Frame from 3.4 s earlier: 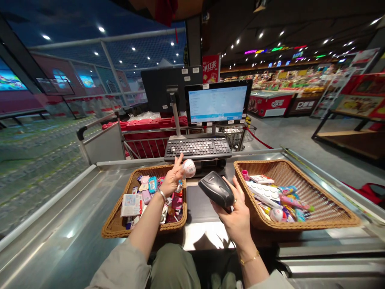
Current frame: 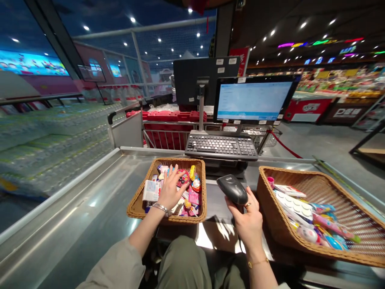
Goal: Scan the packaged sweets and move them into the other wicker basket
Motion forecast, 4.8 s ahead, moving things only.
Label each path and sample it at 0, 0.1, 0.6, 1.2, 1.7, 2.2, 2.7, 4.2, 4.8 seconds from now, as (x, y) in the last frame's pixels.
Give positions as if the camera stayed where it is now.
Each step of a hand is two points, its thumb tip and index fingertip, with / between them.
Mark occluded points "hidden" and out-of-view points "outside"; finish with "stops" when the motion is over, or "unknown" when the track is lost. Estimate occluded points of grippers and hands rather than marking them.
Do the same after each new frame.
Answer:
black handheld barcode scanner: (233, 191) (228, 191) (219, 192) (216, 190) (224, 190) (226, 190) (229, 191) (232, 194) (232, 194)
flat blue candy box: (170, 171) (170, 172) (172, 175) (171, 175) (172, 172) (178, 177) (192, 175) (183, 192) (185, 192)
left hand: (186, 183)/(185, 173) (183, 183)/(182, 173) (177, 182)/(170, 169) (177, 181)/(170, 170) (172, 175)/(169, 176) (176, 180)/(173, 181) (186, 179)/(187, 176) (179, 194)/(180, 186) (182, 197)/(184, 191)
right hand: (228, 200)/(232, 192) (224, 201)/(227, 193) (216, 202)/(218, 194) (215, 199)/(216, 192) (222, 200)/(223, 191) (223, 200)/(225, 191) (226, 201)/(229, 191) (229, 204)/(233, 192) (229, 204)/(233, 193)

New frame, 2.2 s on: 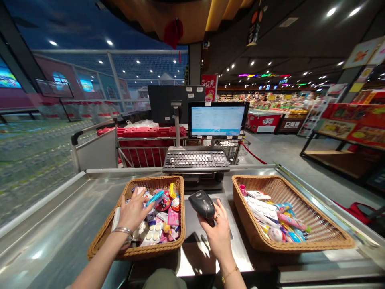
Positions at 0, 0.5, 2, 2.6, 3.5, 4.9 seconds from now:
flat blue candy box: (155, 198) (169, 195) (162, 215) (164, 214) (174, 195) (177, 190)
left hand: (153, 202)/(150, 204) (162, 201)/(163, 197) (157, 218)/(158, 209) (160, 221)/(162, 214) (167, 200)/(171, 195) (172, 195)/(173, 190)
right hand: (200, 217)/(202, 207) (202, 218)/(205, 207) (204, 221)/(208, 207) (205, 221)/(208, 208) (206, 222)/(209, 211) (204, 226)/(205, 219)

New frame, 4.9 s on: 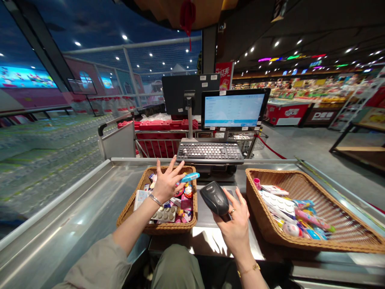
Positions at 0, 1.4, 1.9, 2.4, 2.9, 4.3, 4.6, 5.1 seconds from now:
black handheld barcode scanner: (215, 199) (227, 197) (249, 194) (261, 198) (283, 201) (304, 210) (274, 201) (224, 196)
flat blue candy box: (190, 177) (198, 176) (206, 174) (216, 176) (232, 178) hidden (285, 197) (285, 197)
left hand: (185, 181)/(186, 177) (195, 179)/(197, 175) (207, 179)/(207, 174) (220, 179)/(220, 173) (237, 180)/(238, 174) (248, 189)/(250, 174) (224, 195)/(225, 179) (191, 196)/(191, 182)
right hand: (216, 211)/(216, 205) (227, 208)/(228, 200) (245, 203)/(253, 191) (256, 205)/(267, 194) (272, 206)/(294, 201) (288, 210)/(312, 213) (263, 205)/(278, 202) (221, 205)/(224, 198)

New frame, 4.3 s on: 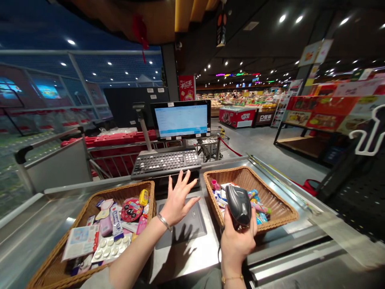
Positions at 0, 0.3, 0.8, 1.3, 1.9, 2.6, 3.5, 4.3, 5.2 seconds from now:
black handheld barcode scanner: (238, 206) (215, 203) (174, 210) (154, 217) (149, 216) (155, 208) (156, 214) (157, 214) (160, 213)
round red-pink candy container: (131, 210) (131, 210) (131, 210) (131, 210) (131, 210) (134, 212) (121, 234) (119, 242) (122, 220)
left hand: (196, 197)/(197, 181) (175, 209)/(175, 191) (140, 221)/(140, 203) (116, 227)/(115, 210) (126, 215)/(124, 200) (134, 213)/(129, 210) (108, 234)/(118, 231) (111, 264)/(117, 226) (120, 234)/(119, 207)
right hand: (227, 209)/(244, 206) (206, 210)/(220, 203) (170, 222)/(175, 212) (151, 229)/(156, 226) (145, 228)/(151, 223) (152, 218)/(157, 214) (153, 226)/(158, 219) (154, 225)/(159, 220) (157, 224)/(162, 219)

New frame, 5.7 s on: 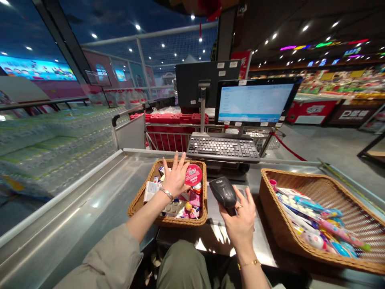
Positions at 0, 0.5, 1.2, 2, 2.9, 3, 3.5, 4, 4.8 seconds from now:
black handheld barcode scanner: (223, 193) (222, 194) (219, 195) (219, 195) (226, 194) (229, 194) (242, 195) (257, 197) (285, 204)
round red-pink candy container: (192, 175) (200, 173) (204, 174) (204, 174) (208, 173) (209, 173) (217, 173) (223, 174) (242, 176)
left hand: (191, 185)/(189, 163) (199, 183)/(197, 161) (203, 184)/(200, 162) (204, 182)/(201, 161) (208, 183)/(205, 160) (210, 184)/(207, 160) (218, 185)/(216, 160) (227, 186)/(223, 159) (248, 189)/(245, 160)
right hand: (221, 203)/(225, 199) (221, 204)/(224, 200) (219, 206)/(222, 199) (220, 206)/(222, 199) (228, 205)/(230, 200) (230, 205)/(232, 200) (243, 205)/(246, 199) (254, 206)/(260, 201) (274, 209)/(294, 203)

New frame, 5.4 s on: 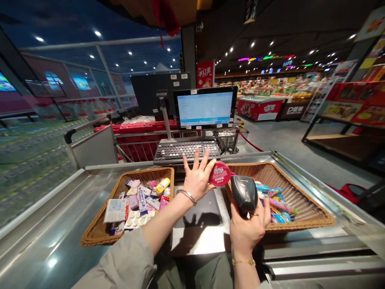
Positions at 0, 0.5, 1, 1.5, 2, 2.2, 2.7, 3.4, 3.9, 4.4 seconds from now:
black handheld barcode scanner: (244, 193) (263, 198) (283, 205) (245, 194) (203, 193) (190, 196) (177, 200) stops
round red-pink candy container: (220, 174) (232, 175) (256, 200) stops
left hand: (217, 185)/(215, 160) (227, 184)/(231, 160) (248, 181)/(247, 159) (212, 195)/(207, 174) (176, 202)/(171, 183) (165, 204)/(159, 186) (141, 212)/(139, 193) (155, 217)/(162, 202) (135, 212)/(140, 192) (130, 212)/(138, 196)
right hand: (232, 199)/(253, 193) (247, 199)/(267, 199) (264, 202)/(296, 211) (233, 199)/(249, 195) (198, 203)/(204, 196) (188, 206)/(192, 199) (177, 210)/(179, 204) (176, 210)/(179, 205) (175, 210)/(179, 204) (173, 210)/(177, 206)

